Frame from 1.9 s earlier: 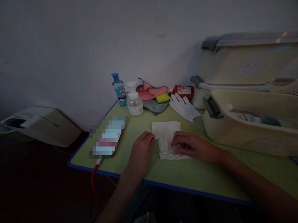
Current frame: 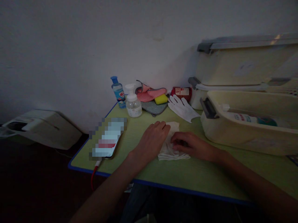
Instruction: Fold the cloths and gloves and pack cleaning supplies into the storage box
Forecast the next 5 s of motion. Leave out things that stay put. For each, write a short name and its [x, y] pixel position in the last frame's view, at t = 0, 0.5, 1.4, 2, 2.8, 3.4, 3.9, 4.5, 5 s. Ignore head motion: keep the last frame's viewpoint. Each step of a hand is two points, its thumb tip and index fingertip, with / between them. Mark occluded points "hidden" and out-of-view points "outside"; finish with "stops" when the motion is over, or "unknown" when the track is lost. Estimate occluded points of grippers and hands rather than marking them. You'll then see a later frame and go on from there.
left hand: [162, 132]/[168, 132] [166, 134]/[172, 126] [163, 134]/[169, 127] [165, 134]/[166, 126] [170, 138]/[167, 126] [169, 139]/[167, 126] [169, 137]/[166, 124] [172, 139]/[167, 126] [171, 139]/[168, 126]
right hand: [172, 146]/[172, 147] [171, 145]/[168, 139] [170, 144]/[163, 136] [171, 139]/[165, 133] [172, 138]/[165, 134] [171, 139]/[164, 135] [172, 137]/[165, 132] [173, 137]/[166, 133] [174, 135]/[171, 136]

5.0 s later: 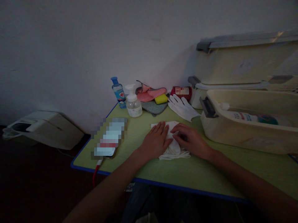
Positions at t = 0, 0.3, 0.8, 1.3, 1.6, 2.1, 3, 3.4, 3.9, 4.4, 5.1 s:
left hand: [171, 139]/[168, 126] [172, 139]/[168, 126] [172, 139]/[168, 126] [170, 137]/[167, 124] [165, 133]/[167, 133] [165, 133]/[166, 134] [165, 132]/[166, 133] [164, 131]/[166, 133] [154, 126]/[157, 123] [155, 130]/[154, 121] [158, 130]/[156, 124]

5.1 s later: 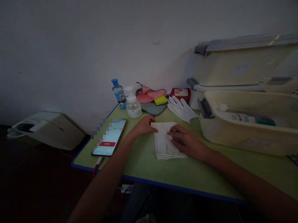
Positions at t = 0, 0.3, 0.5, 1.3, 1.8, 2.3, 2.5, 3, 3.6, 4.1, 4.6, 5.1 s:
folded white cloth: [167, 141] [167, 140] [168, 140] [168, 138] [173, 144] [174, 145] [174, 145] [174, 143] stops
left hand: [156, 131]/[155, 125] [157, 131]/[157, 127] [157, 131]/[157, 127] [157, 128]/[159, 125] [156, 141]/[164, 142] [159, 145]/[165, 147] [162, 146]/[166, 147] [164, 147]/[166, 146] stops
right hand: [172, 140]/[165, 137] [172, 141]/[164, 140] [169, 156]/[158, 145] [169, 171]/[156, 149] [169, 169]/[155, 150] [170, 166]/[158, 154] [169, 165]/[160, 155] [168, 163]/[162, 156] [168, 162]/[161, 156] [168, 162]/[159, 154] [168, 166]/[161, 156] [169, 160]/[166, 156]

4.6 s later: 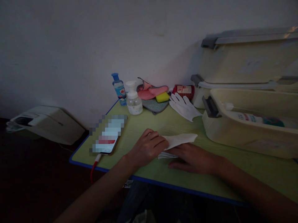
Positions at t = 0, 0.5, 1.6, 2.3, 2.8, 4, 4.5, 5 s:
folded white cloth: [175, 142] [174, 141] [173, 146] [172, 148] [172, 148] [177, 147] [175, 148] [178, 148]
left hand: [167, 145]/[166, 145] [167, 144]/[167, 145] [167, 150]/[165, 152] [164, 161]/[165, 157] [165, 155]/[163, 156] [167, 155]/[177, 150] [168, 172]/[178, 154] [172, 171]/[178, 145]
right hand: [170, 165]/[162, 155] [171, 160]/[168, 155] [184, 152]/[181, 154] [184, 158]/[184, 159] [182, 150]/[181, 154] [196, 151]/[193, 151] [195, 158]/[191, 157] [186, 136]/[186, 139]

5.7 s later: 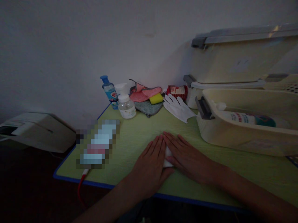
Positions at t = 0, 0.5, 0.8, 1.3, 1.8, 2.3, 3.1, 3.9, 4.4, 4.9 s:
left hand: [173, 167]/[168, 141] [173, 169]/[167, 141] [170, 162]/[166, 141] [163, 160]/[165, 142] [160, 163]/[162, 134] [161, 162]/[159, 130] [156, 148]/[161, 152] [154, 149]/[161, 152] [145, 149]/[162, 150] [157, 154]/[162, 152]
right hand: [166, 157]/[161, 139] [166, 157]/[160, 139] [168, 158]/[162, 139] [171, 161]/[163, 138] [174, 162]/[166, 136] [176, 160]/[167, 131] [180, 148]/[175, 155] [183, 148]/[177, 155] [181, 153]/[172, 158] [180, 151]/[173, 154]

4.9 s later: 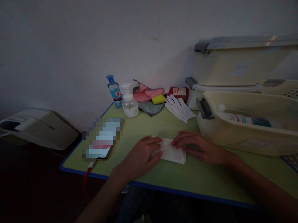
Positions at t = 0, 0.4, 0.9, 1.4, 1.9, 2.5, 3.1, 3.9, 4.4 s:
folded white cloth: [169, 150] [169, 151] [169, 150] [168, 150] [167, 153] [167, 153] [166, 152] [166, 153] [168, 157]
left hand: [160, 150]/[164, 149] [161, 154]/[163, 148] [161, 153]/[163, 148] [161, 152]/[164, 147] [158, 154]/[168, 146] [164, 157]/[171, 146] [165, 165]/[173, 147] [166, 170]/[172, 145] [166, 179]/[171, 147]
right hand: [181, 148]/[175, 151] [183, 153]/[176, 152] [185, 151]/[173, 153] [185, 152]/[173, 153] [183, 157]/[174, 161] [183, 158]/[174, 159] [183, 156]/[174, 157] [177, 154]/[173, 156] [177, 158]/[176, 162]

